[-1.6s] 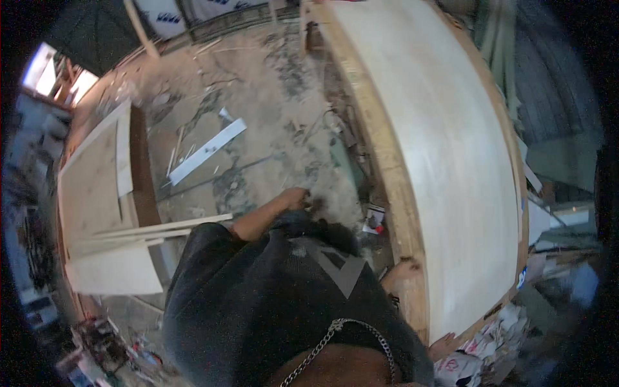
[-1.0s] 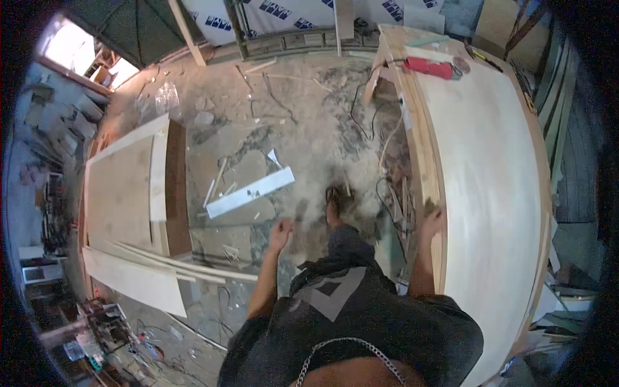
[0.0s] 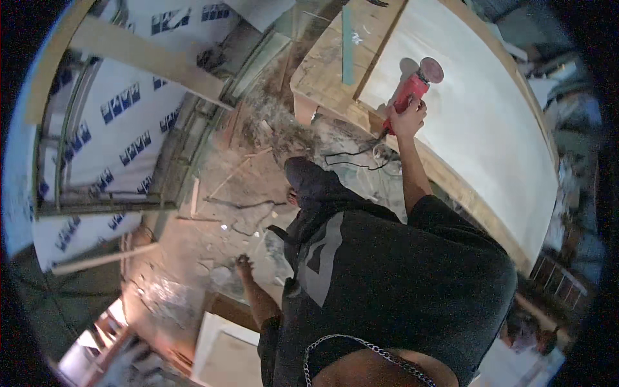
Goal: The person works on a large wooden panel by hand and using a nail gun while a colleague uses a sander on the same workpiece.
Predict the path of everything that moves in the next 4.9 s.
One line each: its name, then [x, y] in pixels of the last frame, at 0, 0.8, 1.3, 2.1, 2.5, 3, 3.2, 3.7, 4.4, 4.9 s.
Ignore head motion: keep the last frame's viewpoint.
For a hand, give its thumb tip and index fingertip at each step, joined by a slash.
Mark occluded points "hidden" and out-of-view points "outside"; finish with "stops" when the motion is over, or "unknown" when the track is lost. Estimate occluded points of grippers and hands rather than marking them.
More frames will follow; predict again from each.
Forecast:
left hand: [243, 254]/[240, 252] [195, 126]/[199, 129] [208, 56]/[212, 59] outside outside outside/[417, 2] [406, 2]/[414, 3] [416, 6]/[423, 9] outside outside
right hand: [392, 103]/[414, 93] [375, 87]/[394, 81] [385, 97]/[396, 94] [396, 45]/[415, 46] [392, 36]/[410, 43] [387, 19]/[387, 32] [394, 21]/[398, 30] outside/[341, 7] [287, 9]/[281, 14] [299, 12]/[298, 17]

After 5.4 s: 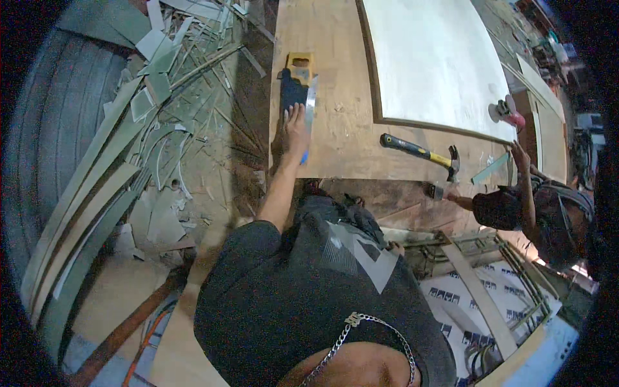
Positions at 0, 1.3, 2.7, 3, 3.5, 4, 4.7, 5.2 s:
hand saw with yellow handle: [294, 92] [310, 77] [323, 77] stops
left hand: [301, 122]/[301, 102] [298, 104]/[299, 92] [381, 116]/[386, 91] [380, 109]/[383, 90] [381, 109]/[381, 87] [413, 112]/[425, 92] stops
right hand: [389, 238]/[387, 240] [398, 220]/[399, 219] [420, 205]/[421, 206] [408, 225]/[405, 227] [402, 227]/[399, 230] [447, 194]/[445, 194] [458, 166]/[456, 169] [458, 166]/[455, 170]

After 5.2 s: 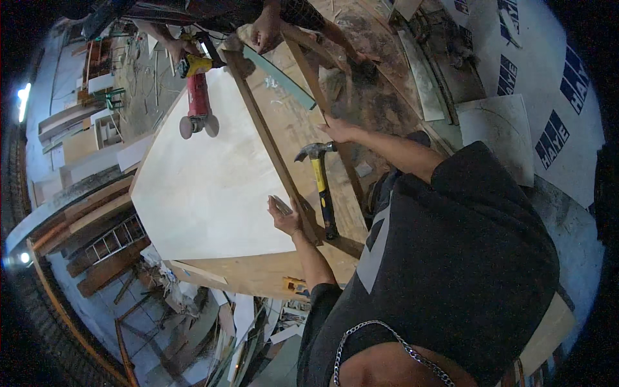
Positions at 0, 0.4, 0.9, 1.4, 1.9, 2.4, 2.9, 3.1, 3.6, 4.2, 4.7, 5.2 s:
left hand: [292, 196]/[270, 194] [291, 196]/[270, 195] [291, 195]/[270, 195] [291, 193]/[267, 197] [291, 193]/[268, 200] [306, 220]/[284, 226] [303, 214]/[284, 221] [301, 216]/[284, 224] [299, 219]/[283, 225] [303, 222]/[284, 228] [308, 229]/[291, 234] [312, 236]/[293, 240]
right hand: [316, 124]/[322, 108] [316, 123]/[321, 109] [316, 123]/[318, 108] [316, 120]/[320, 108] [315, 118]/[319, 105] [321, 114]/[327, 102] [469, 189]/[472, 184] [470, 212]/[474, 207] [478, 152]/[475, 149] [474, 180]/[476, 177] [472, 155]/[470, 155] [474, 172]/[476, 167]

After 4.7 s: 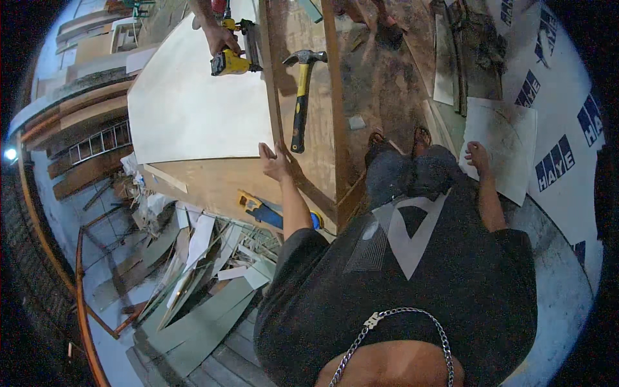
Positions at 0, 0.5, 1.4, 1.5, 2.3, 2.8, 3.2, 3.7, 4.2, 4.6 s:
left hand: [280, 139]/[263, 140] [282, 149]/[263, 147] [280, 151]/[260, 151] [293, 147]/[271, 146] [319, 184]/[302, 188] [323, 184]/[307, 188] [324, 184]/[308, 187] [306, 182]/[296, 184] [263, 140]/[271, 148] [261, 138]/[264, 146]
right hand: [472, 143]/[469, 144] [468, 166]/[471, 164] [469, 155]/[468, 155] [480, 164]/[478, 163] [470, 157]/[470, 157] [469, 157]/[469, 157] stops

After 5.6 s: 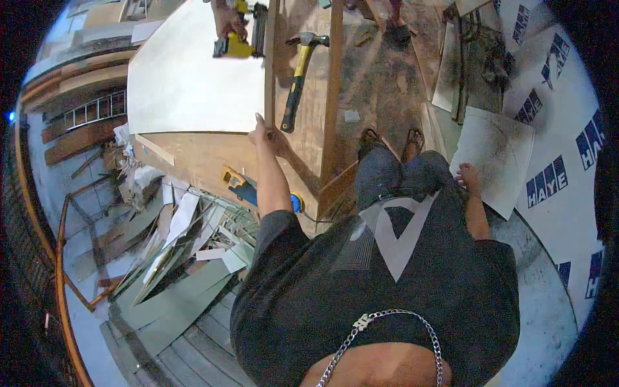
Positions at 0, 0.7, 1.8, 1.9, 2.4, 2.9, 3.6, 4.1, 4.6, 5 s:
left hand: [260, 108]/[265, 121] [271, 110]/[261, 130] [286, 99]/[263, 112] [287, 112]/[262, 125] [289, 114]/[261, 128] [280, 119]/[265, 138] [285, 124]/[277, 136] [292, 121]/[283, 129] [295, 123]/[291, 134] [290, 119]/[282, 129]
right hand: [461, 162]/[460, 163] [449, 146]/[450, 145] [447, 90]/[446, 95] [437, 99]/[440, 102] [419, 80]/[424, 81] [450, 61]/[452, 66] [394, 31]/[398, 36] outside outside outside

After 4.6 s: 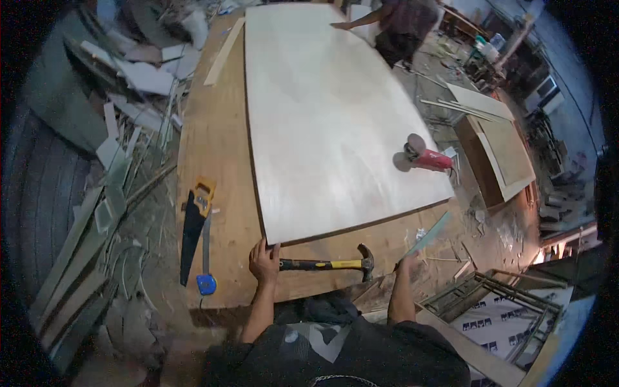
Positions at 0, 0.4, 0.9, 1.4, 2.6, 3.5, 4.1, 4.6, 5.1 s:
red angle grinder with sanding disc: [429, 157] [429, 157] [429, 157] [429, 157] [429, 157] [433, 150] [466, 201] [464, 224] [462, 222]
short green strip: [428, 235] [428, 235] [428, 235] [428, 235] [428, 235] [424, 220] [410, 225] [398, 226] [393, 226]
left hand: [277, 243]/[263, 236] [280, 235]/[265, 225] [279, 234]/[264, 225] [281, 232]/[267, 224] [279, 233]/[266, 224] [387, 236]/[383, 221] [391, 237]/[390, 227] [383, 233]/[386, 221] [373, 238]/[368, 226]
right hand: [418, 244]/[416, 253] [417, 240]/[423, 256] [412, 234]/[410, 250] [416, 236]/[420, 253] [414, 238]/[424, 256] [420, 161]/[428, 143] [458, 204]/[454, 195] [451, 229]/[449, 218] [454, 225]/[454, 201]

